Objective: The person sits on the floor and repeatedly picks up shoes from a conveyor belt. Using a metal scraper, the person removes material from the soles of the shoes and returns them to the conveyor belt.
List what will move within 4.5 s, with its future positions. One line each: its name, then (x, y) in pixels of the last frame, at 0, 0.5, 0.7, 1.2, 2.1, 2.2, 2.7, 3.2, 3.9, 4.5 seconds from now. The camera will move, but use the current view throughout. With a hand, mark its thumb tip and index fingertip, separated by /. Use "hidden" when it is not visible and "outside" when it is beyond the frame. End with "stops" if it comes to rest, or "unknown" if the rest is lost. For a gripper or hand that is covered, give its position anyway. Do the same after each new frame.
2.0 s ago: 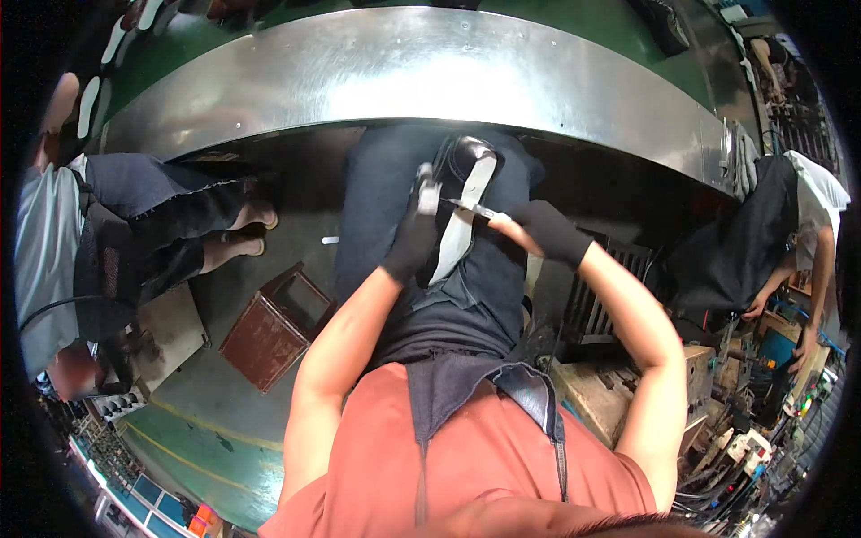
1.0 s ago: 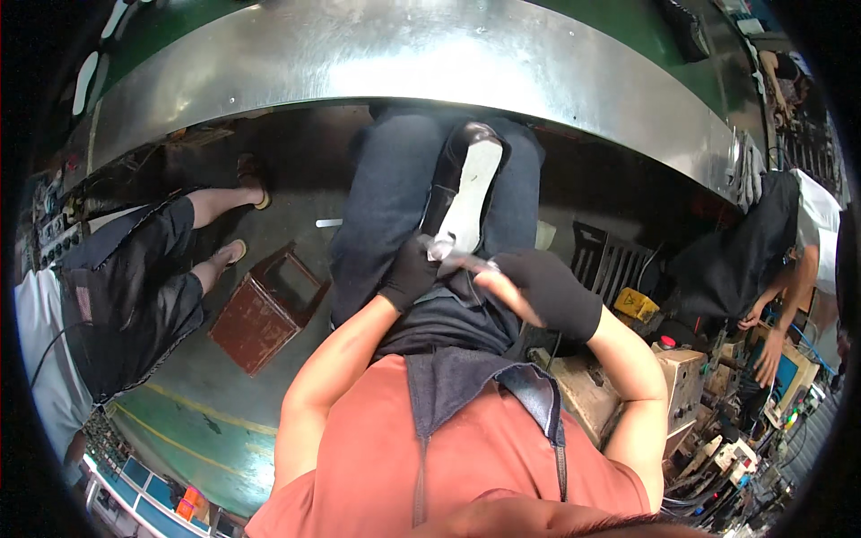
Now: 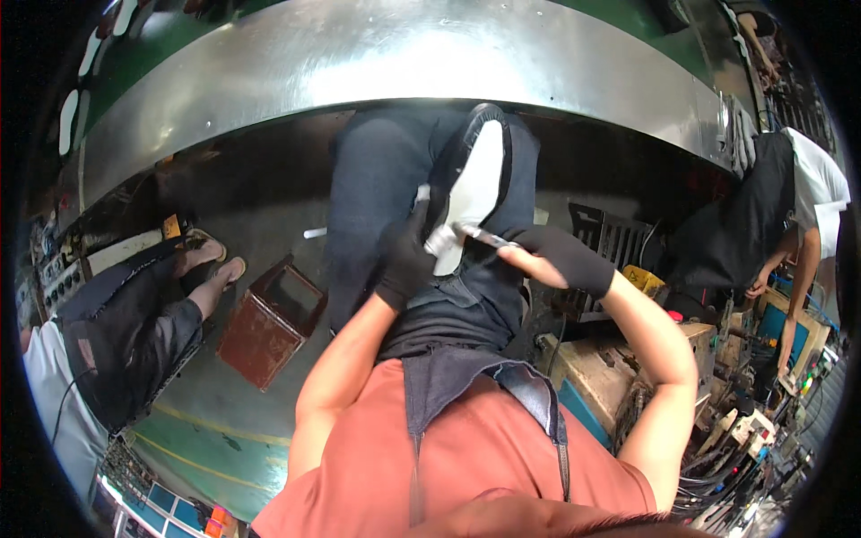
metal scraper pliers: (484, 237) (466, 220) (458, 226) (471, 202) (493, 217) (468, 217) (512, 188) (503, 199) (517, 194) (523, 202)
black shoe with white sole: (470, 186) (458, 164) (438, 163) (456, 183) (452, 188) (461, 188) (428, 187) (156, 18) hidden hidden
left hand: (443, 232)/(422, 191) (426, 198)/(402, 166) (431, 199)/(400, 163) (427, 167)/(439, 167) (449, 182)/(437, 154) (457, 191)/(437, 149) (440, 200)/(400, 137) outside outside outside
right hand: (505, 254)/(520, 262) (486, 227)/(511, 232) (482, 245)/(500, 239) (492, 222)/(514, 221) (511, 252)/(523, 254) (495, 240)/(506, 233) (516, 212)/(501, 242) (512, 211)/(489, 242) (531, 201)/(500, 209) (539, 205)/(508, 218)

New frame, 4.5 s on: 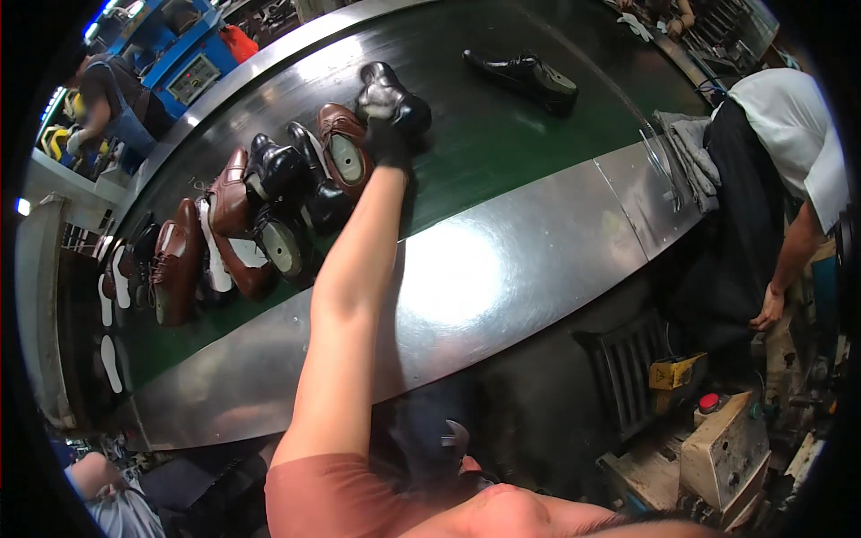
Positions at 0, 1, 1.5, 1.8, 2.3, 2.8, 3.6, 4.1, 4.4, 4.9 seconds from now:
metal scraper pliers: (456, 441) (432, 451) (448, 449) (436, 454) (459, 442) (403, 501) hidden hidden (393, 503) (414, 488)
black leather shoe: (394, 101) (421, 180) stops
brown shoe with white sole: (344, 147) (327, 143) (401, 131) (353, 126) (314, 498) (357, 513) outside outside (380, 485) (399, 474)
left hand: (370, 102)/(377, 110) (381, 153)/(327, 144) (388, 157)/(365, 159) (381, 152)/(369, 144) (305, 494)/(272, 465) (350, 481)/(349, 466) outside outside/(375, 519) (365, 485)/(362, 462) (406, 493)/(379, 467)
right hand: (467, 443)/(450, 456) (446, 458)/(431, 475) (455, 459)/(438, 479) (450, 461)/(435, 483) (468, 453)/(450, 470) (418, 525)/(415, 527) outside outside (399, 525)/(413, 531) (422, 501)/(445, 489)

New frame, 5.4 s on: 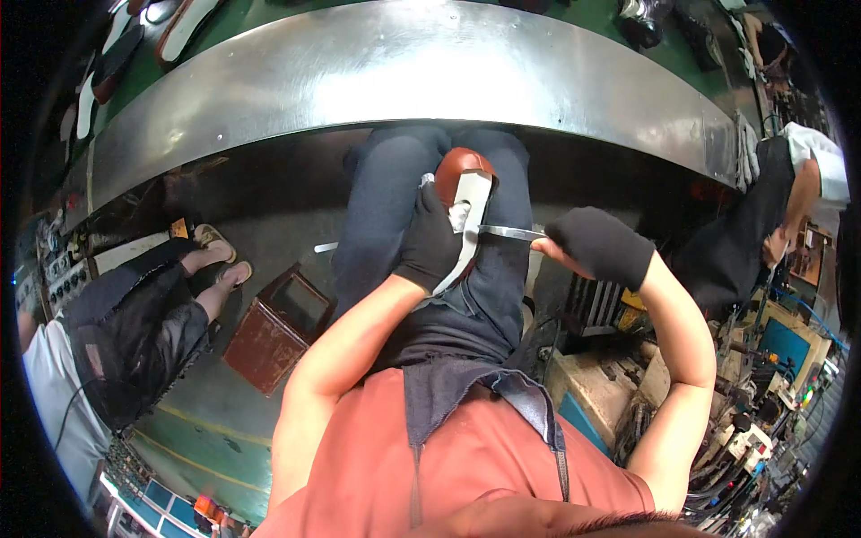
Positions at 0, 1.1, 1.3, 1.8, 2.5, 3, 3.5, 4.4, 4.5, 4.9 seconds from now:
metal scraper pliers: (509, 233) (461, 335) (467, 362) (522, 259) (459, 268) (469, 247) (448, 273) (471, 252) (467, 248) (480, 257)
brown shoe with white sole: (461, 215) (467, 226) (469, 226) (452, 242) (471, 221) (455, 202) (457, 213) (449, 218) (460, 222) (457, 214)
left hand: (465, 211)/(431, 179) (463, 292)/(442, 249) (459, 298)/(431, 244) (429, 320)/(406, 263) (454, 280)/(429, 235) (461, 254)/(434, 217) (443, 281)/(412, 239) (431, 232)/(443, 211) (449, 232)/(459, 209) (448, 240)/(437, 207)
right hand: (537, 251)/(559, 246) (476, 325)/(497, 312) (477, 346)/(489, 330) (529, 282)/(528, 307) (479, 289)/(505, 285) (488, 259)/(518, 257) (464, 282)/(486, 277) (487, 273)/(494, 275) (490, 266)/(486, 281) (507, 284)/(527, 273)

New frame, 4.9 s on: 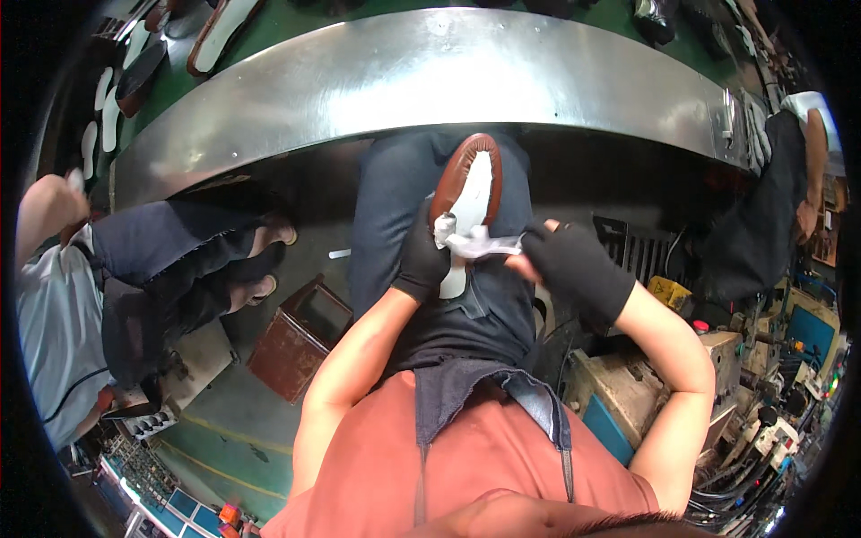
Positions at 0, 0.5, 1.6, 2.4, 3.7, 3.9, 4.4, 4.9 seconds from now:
metal scraper pliers: (484, 245) (511, 249) (521, 239) (502, 243) (525, 236) (542, 240) (467, 242) (466, 285)
brown shoe with white sole: (465, 208) (422, 209) (242, 9) stops
brown shoe with white sole: hidden outside outside outside (494, 9) (388, 201) (439, 227) (445, 244)
left hand: (458, 235)/(447, 204) (418, 220)/(418, 199) outside outside (437, 54)/(426, 27) (357, 179)/(337, 135) (439, 158)/(457, 159) (419, 223)/(469, 223)
right hand: (512, 270)/(531, 259) (519, 260)/(509, 289) (534, 254)/(517, 279) (516, 257)/(499, 262) (535, 252)/(516, 239) (549, 252)/(519, 272) (477, 275)/(457, 282) (458, 300)/(454, 294)

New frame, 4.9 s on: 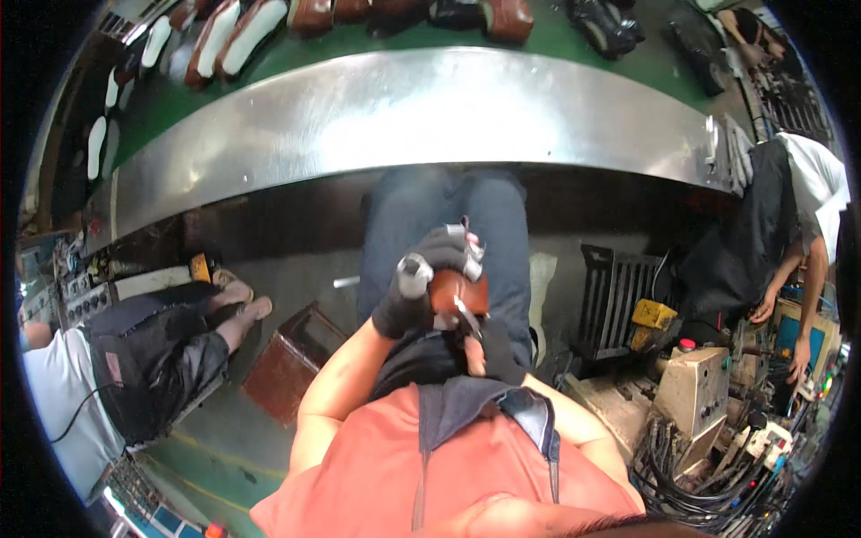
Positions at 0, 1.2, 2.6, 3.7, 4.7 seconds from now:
metal scraper pliers: (467, 319) (497, 248) (488, 306) (475, 279) (489, 271)
brown shoe with white sole: (459, 289) (466, 257) (482, 252) (466, 233) (473, 240)
left hand: (432, 268)/(474, 265) (458, 265)/(439, 240) (478, 304)/(457, 278) (432, 254)/(452, 239) (451, 244)/(458, 233)
right hand: (461, 333)/(456, 327) (507, 263)/(503, 278) (501, 322)/(511, 316) (499, 286)/(512, 275) (507, 287)/(522, 275)

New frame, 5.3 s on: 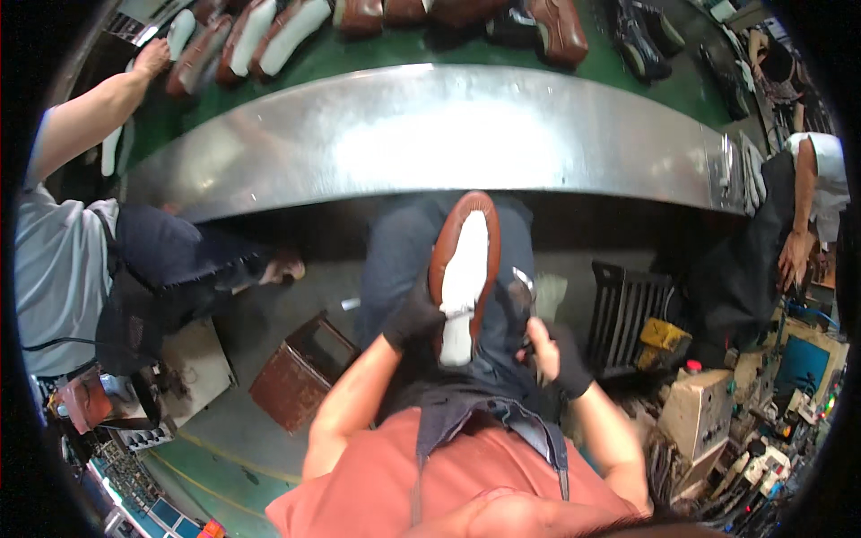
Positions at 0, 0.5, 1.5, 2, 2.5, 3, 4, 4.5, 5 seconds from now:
metal scraper pliers: (523, 299) (500, 291) (531, 290) (521, 305) (472, 294) (481, 286) (498, 270) (499, 289) (477, 307)
brown shoe with white sole: (463, 277) (294, 18) (283, 37) (283, 37) (283, 37) hidden hidden hidden hidden
brown shoe with white sole: (560, 30) (560, 30) (504, 142) (460, 292) (460, 295) (458, 377) (465, 289) (474, 285) (469, 273)
left hand: (466, 307)/(445, 255) outside (433, 155)/(425, 127) (476, 253)/(478, 240) (450, 236)/(481, 248) (479, 403)/(482, 343) (458, 281)/(439, 250) (460, 305)/(453, 277) (480, 288)/(441, 248)
right hand: (529, 317)/(519, 342) (509, 304)/(493, 332) (543, 302)/(514, 296) (527, 331)/(506, 349) (471, 319)/(459, 338) (474, 395)/(469, 384) (506, 279)/(495, 306) (511, 307)/(533, 304) (513, 319)/(535, 311)

